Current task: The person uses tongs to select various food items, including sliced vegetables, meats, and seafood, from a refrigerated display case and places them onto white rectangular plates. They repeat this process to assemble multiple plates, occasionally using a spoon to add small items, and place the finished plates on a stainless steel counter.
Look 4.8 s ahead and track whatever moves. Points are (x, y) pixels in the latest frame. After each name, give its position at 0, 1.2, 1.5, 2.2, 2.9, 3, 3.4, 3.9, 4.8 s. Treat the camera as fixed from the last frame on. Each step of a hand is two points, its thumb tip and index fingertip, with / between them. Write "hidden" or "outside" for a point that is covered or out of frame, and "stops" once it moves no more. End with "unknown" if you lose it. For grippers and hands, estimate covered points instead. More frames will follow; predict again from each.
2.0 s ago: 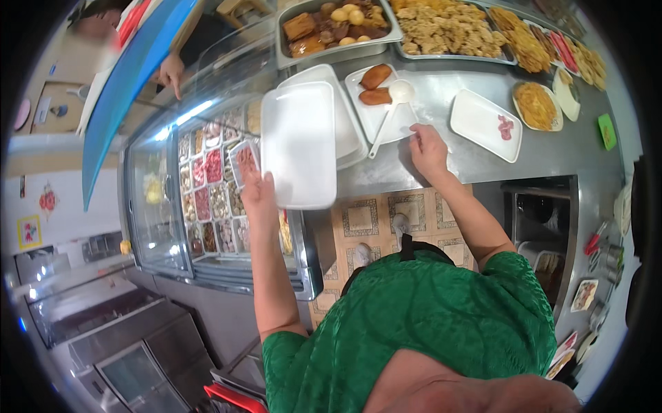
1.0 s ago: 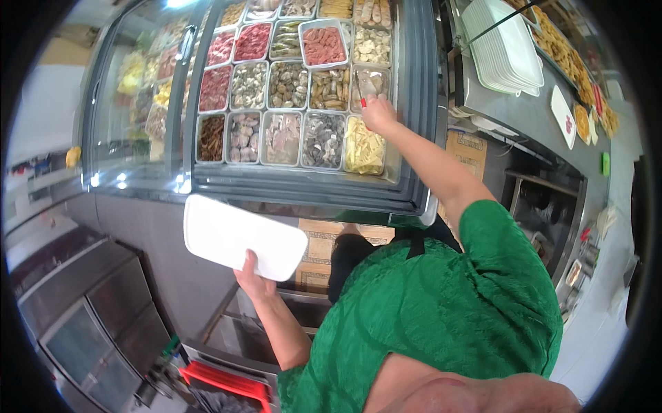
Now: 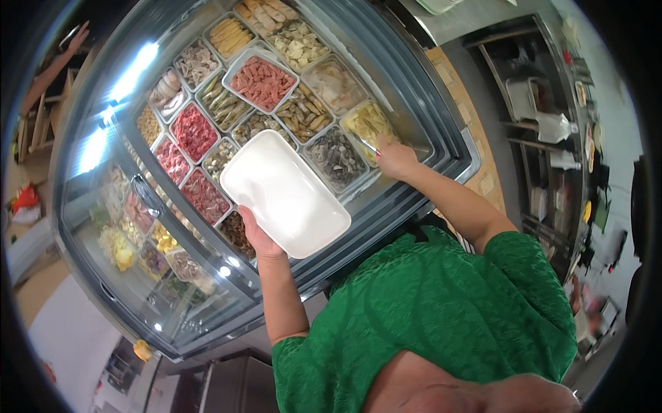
white rectangular plate: (286, 193) (318, 170) (327, 158) (342, 144) (329, 151) (329, 152) (334, 149) stops
metal tongs with red handles: (372, 149) (381, 151) (376, 147) (392, 149) (384, 129) (383, 129) (391, 135) (374, 140) (358, 147)
left hand: (239, 208)/(259, 183) (291, 161)/(312, 157) (307, 146)/(323, 148) (328, 124)/(339, 128) (305, 134)/(325, 139) (306, 135)/(326, 139) (313, 130)/(332, 133) (314, 129)/(335, 134) (308, 129)/(333, 133)
right hand: (378, 155)/(385, 140) (387, 162)/(398, 162) (382, 157)/(390, 159) (402, 164)/(403, 162) (392, 147)/(391, 135) (392, 148)/(389, 135) (403, 161)/(400, 154) (383, 158)/(385, 139) (390, 173)/(372, 149)

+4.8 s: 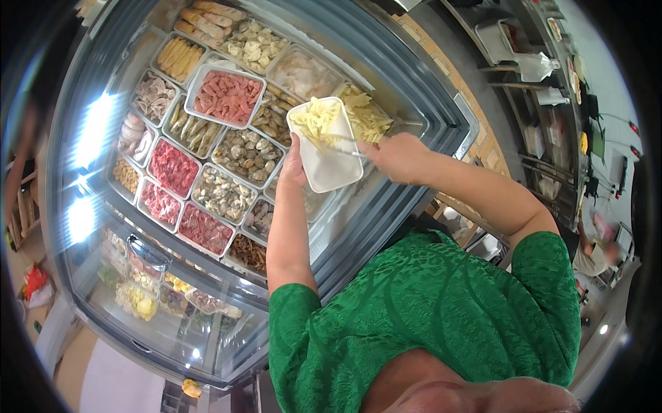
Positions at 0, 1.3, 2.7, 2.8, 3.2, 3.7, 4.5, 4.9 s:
white rectangular plate: (325, 145) (321, 147) (272, 184) (271, 181) (266, 173) (244, 145) (253, 167) (258, 164)
metal tongs with red handles: (352, 147) (345, 162) (226, 105) (226, 105) (250, 94) (289, 108) (292, 116) (257, 97)
left hand: (291, 133)/(319, 130) (283, 139)/(313, 129) (240, 210)/(251, 178) (240, 208)/(250, 176) (235, 200)/(244, 168) (210, 175)/(226, 133) (226, 196)/(232, 162) unknown
right hand: (390, 164)/(365, 142) (390, 165)/(356, 153) (239, 113)/(245, 92) (238, 113)/(244, 96) (254, 104)/(268, 100) (302, 116)/(311, 105) (309, 108)/(305, 95) (276, 81)/(277, 81)

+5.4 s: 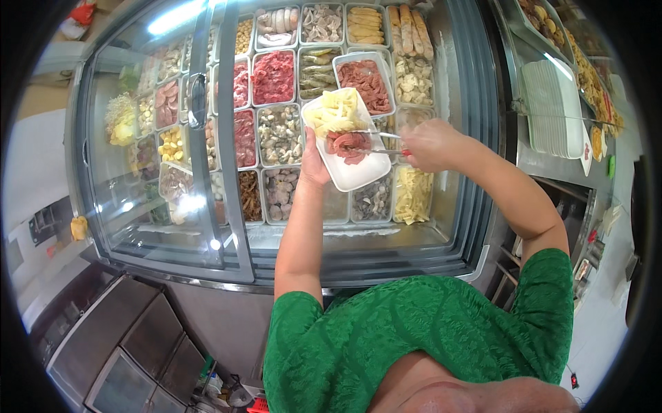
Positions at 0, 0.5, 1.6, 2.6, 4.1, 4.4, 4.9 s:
white rectangular plate: (345, 139) (328, 180) (322, 147) (302, 139) (325, 110) (319, 116) (308, 130)
metal tongs with red handles: (388, 144) (373, 204) hidden hidden (374, 132) (382, 137) (255, 73)
left hand: (302, 125)/(341, 118) (282, 167)/(325, 155) (286, 138)/(316, 126) (264, 138)/(292, 119) (278, 108)/(307, 89) (274, 115)/(305, 95) (267, 129)/(296, 111)
right hand: (416, 153)/(421, 146) (409, 214)/(410, 191) (256, 100)/(255, 91) (263, 91)/(256, 87) (407, 141)/(413, 123) (411, 146)/(417, 128) (273, 79)/(272, 78)

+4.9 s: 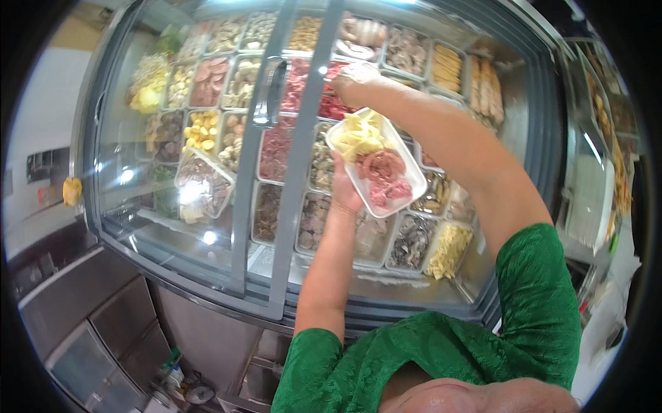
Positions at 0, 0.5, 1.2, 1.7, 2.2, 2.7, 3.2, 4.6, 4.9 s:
white rectangular plate: (376, 163) (376, 164) (374, 160) (381, 163) (371, 155) (368, 150) (402, 146) (387, 175) (373, 186)
metal tongs with red handles: (333, 80) hidden hidden hidden (342, 87) (379, 104) (495, 192) (476, 183) (458, 173)
left hand: (332, 148)/(367, 137) (333, 151)/(365, 138) (331, 150)/(365, 137) (338, 151)/(372, 139) (326, 146)/(356, 132) (322, 141)/(351, 126) (358, 129)/(387, 116) (340, 158)/(373, 144) (323, 171)/(365, 158)
right hand: (352, 94)/(349, 92) (344, 103)/(345, 102) (355, 93)/(356, 89) (336, 101)/(335, 96) (356, 102)/(354, 102) (390, 123)/(408, 119) (504, 227)/(517, 219) (503, 209)/(514, 199) (483, 200)/(495, 187)

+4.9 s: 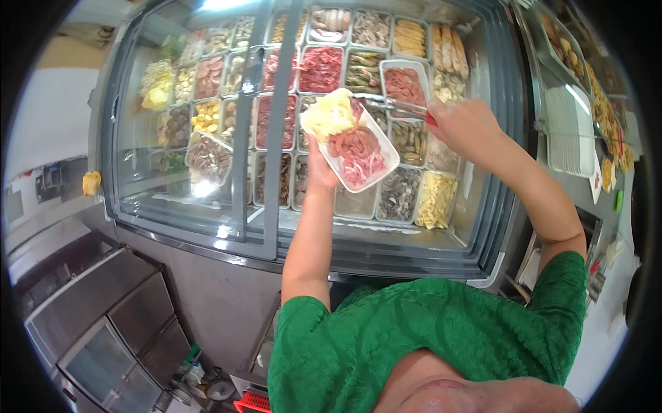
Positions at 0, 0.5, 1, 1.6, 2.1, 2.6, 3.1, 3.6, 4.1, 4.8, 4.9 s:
white rectangular plate: (350, 140) (350, 151) (392, 136) (550, 297) (567, 309) (541, 355) (557, 345) (565, 323) (561, 319) (577, 307) (584, 300)
metal tongs with red handles: (405, 107) (321, 81) (481, 155) (537, 294) (548, 320) (518, 363) (537, 350) (548, 333) (546, 331) (559, 320) (566, 309)
white plate of shellfish, meat and yellow strips: hidden hidden hidden (579, 299) (579, 299) (579, 299) (579, 299) (579, 299) (576, 297) (569, 311) (569, 311)
left hand: (306, 131)/(340, 119) (323, 140)/(354, 132) (364, 125)/(380, 116) (547, 230)/(544, 238) (575, 264)/(565, 274) (572, 282)/(574, 283) (584, 283)/(588, 282) (593, 256)/(594, 259) (578, 285)/(576, 283) (580, 294)/(575, 295) (582, 283)/(579, 284)
right hand: (434, 127)/(442, 115) (330, 86)/(328, 82) (471, 177)/(475, 169) (523, 302)/(524, 291) (542, 317)/(543, 313) (528, 347)/(526, 348) (545, 337)/(542, 340) (555, 321)/(552, 322) (551, 319)/(549, 322) (563, 310)/(561, 311) (570, 302)/(567, 302)

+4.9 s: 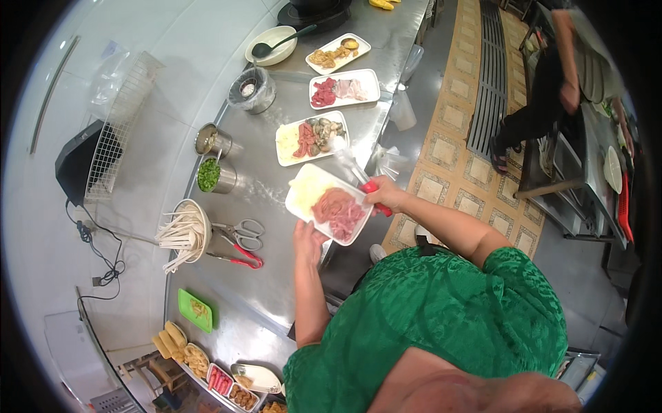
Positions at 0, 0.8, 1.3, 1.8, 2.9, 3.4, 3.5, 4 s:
white rectangular plate: (328, 204) (295, 195) (302, 202) stops
metal tongs with red handles: (361, 177) (354, 188) (372, 205) (378, 245) (425, 317) (406, 315) (406, 318) (398, 317)
left hand: (311, 220)/(311, 210) (290, 215)/(284, 214) (333, 250)/(342, 255) (401, 263)/(397, 259) (456, 326)/(454, 324) (506, 402)/(497, 400) (533, 399)/(527, 384) (565, 398)/(575, 371)
right hand: (365, 202)/(358, 192) (350, 193)/(356, 200) (369, 214)/(372, 220) (391, 255)/(394, 251) (435, 325)/(436, 317) (408, 321)/(415, 319) (407, 323)/(414, 323) (402, 323)/(409, 320)

